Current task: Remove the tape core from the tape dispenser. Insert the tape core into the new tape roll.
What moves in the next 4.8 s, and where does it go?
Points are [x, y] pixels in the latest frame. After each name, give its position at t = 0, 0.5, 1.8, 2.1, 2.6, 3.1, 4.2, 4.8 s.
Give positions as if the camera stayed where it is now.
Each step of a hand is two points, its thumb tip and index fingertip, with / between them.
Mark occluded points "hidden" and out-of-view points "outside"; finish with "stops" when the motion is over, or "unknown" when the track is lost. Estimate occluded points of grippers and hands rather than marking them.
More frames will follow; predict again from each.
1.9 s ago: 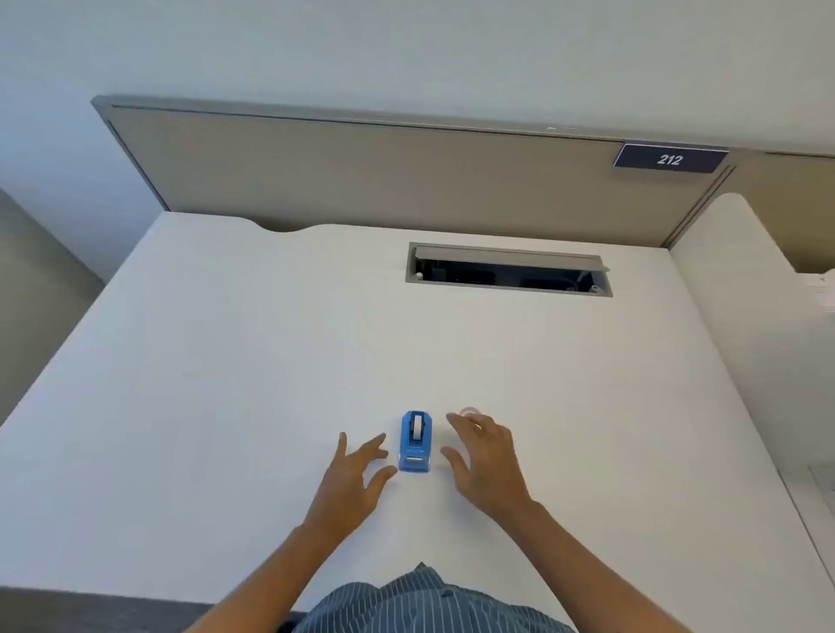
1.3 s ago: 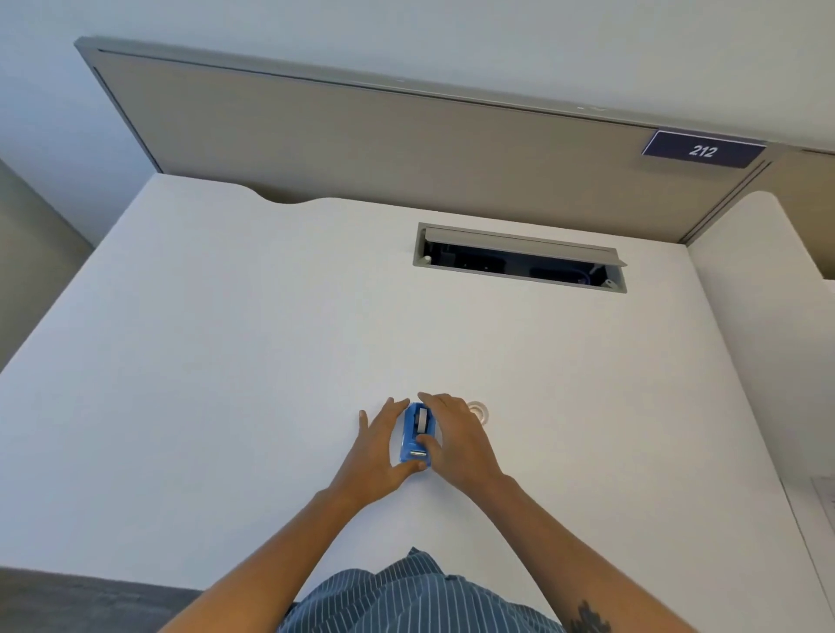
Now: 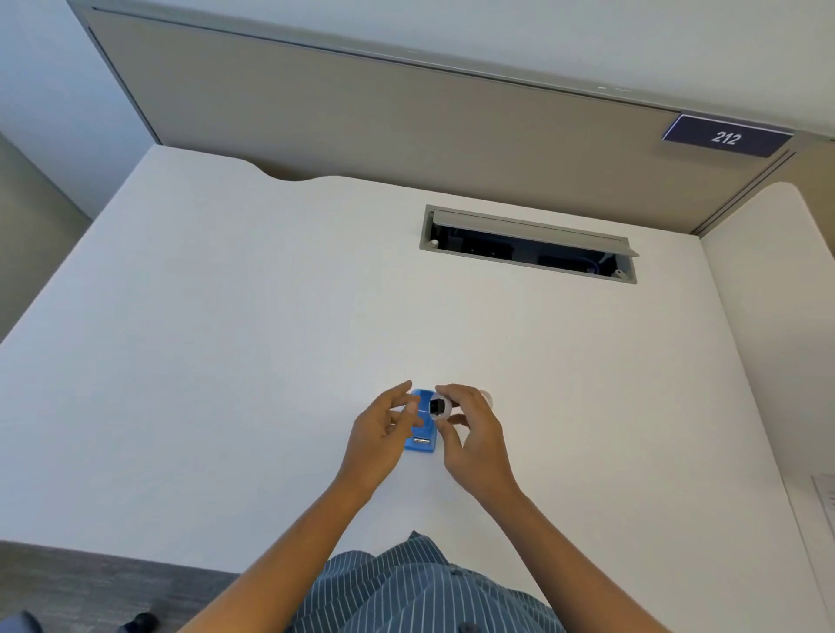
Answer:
small white tape roll: [440, 406] [456, 443] [507, 469] [505, 465] [477, 417] [449, 362] stops
black plastic tape core: [437, 406] [456, 444] [511, 471] [512, 466] [526, 438] [527, 439] [534, 431] [544, 429]
left hand: [413, 403]/[412, 382] [446, 441]/[447, 430] [502, 465]/[507, 461] [498, 458]/[499, 454] [472, 411]/[474, 400] [445, 355]/[444, 350] [502, 417]/[475, 390] [506, 413]/[497, 382]
right hand: [445, 421]/[438, 389] [457, 451]/[460, 422] [514, 477]/[510, 449] [509, 476]/[510, 451] [517, 444]/[529, 427] [518, 444]/[527, 435] [525, 435]/[535, 425] [535, 436]/[546, 422]

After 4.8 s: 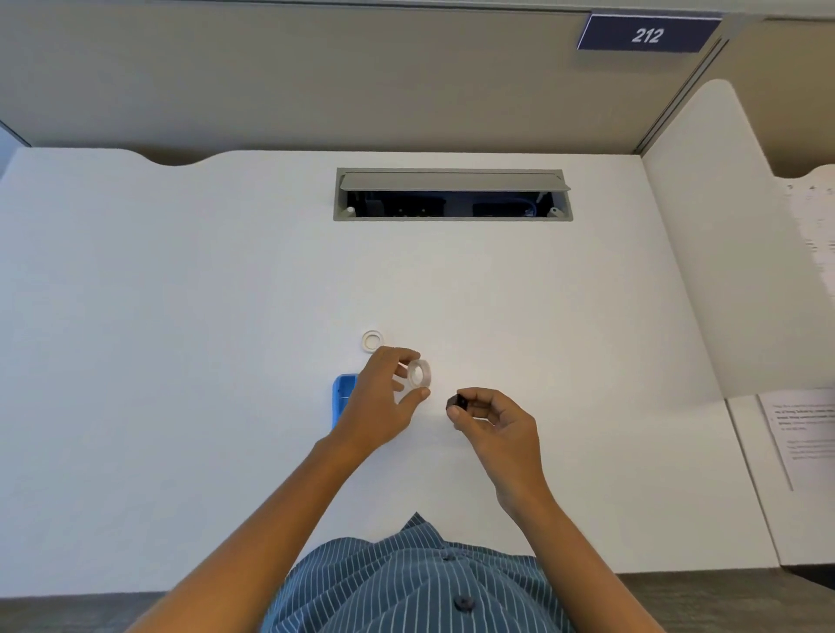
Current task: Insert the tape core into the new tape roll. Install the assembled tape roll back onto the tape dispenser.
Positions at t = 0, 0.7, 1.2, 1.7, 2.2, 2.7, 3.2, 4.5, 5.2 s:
small clear tape roll: [419, 375] [416, 405] [418, 424] [417, 436] [418, 438] [417, 435] [405, 427] [349, 389] [351, 388]
black plastic tape core: [458, 402] [435, 407] [427, 425] [418, 433] [410, 441] [409, 437] [398, 430] [340, 391] [343, 390]
left hand: [426, 389]/[414, 357] [416, 412]/[409, 377] [415, 438]/[410, 398] [415, 449]/[414, 410] [416, 453]/[415, 415] [417, 449]/[409, 407] [409, 444]/[399, 401] [350, 439]/[322, 384] [348, 426]/[324, 379]
right hand: [450, 410]/[459, 395] [437, 421]/[440, 394] [425, 434]/[426, 410] [426, 444]/[422, 417] [423, 450]/[421, 427] [421, 445]/[423, 421] [401, 442]/[410, 403] [342, 413]/[340, 377] [343, 407]/[344, 375]

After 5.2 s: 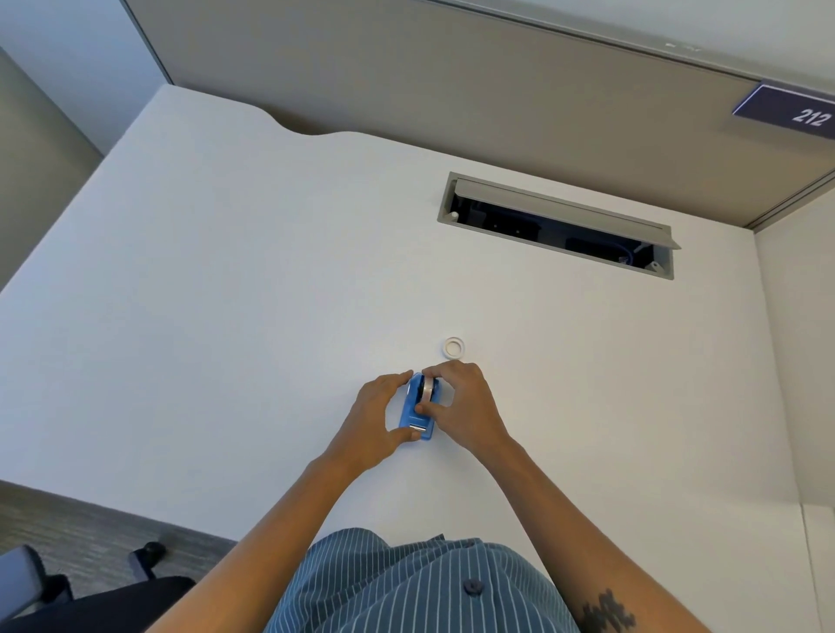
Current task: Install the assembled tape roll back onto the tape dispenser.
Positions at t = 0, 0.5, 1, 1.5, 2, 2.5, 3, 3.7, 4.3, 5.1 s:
left hand: [421, 426]/[404, 373] [421, 428]/[407, 376] [421, 429]/[408, 376] [421, 431]/[406, 376] [422, 432]/[410, 371] [425, 436]/[417, 373] stops
right hand: [418, 406]/[425, 375] [420, 410]/[423, 376] [423, 402]/[422, 377] [431, 397]/[425, 389] [438, 391]/[430, 397] [433, 408]/[430, 410] [435, 415]/[435, 416] [435, 433]/[434, 432] [427, 449]/[431, 446] [427, 448]/[427, 444]

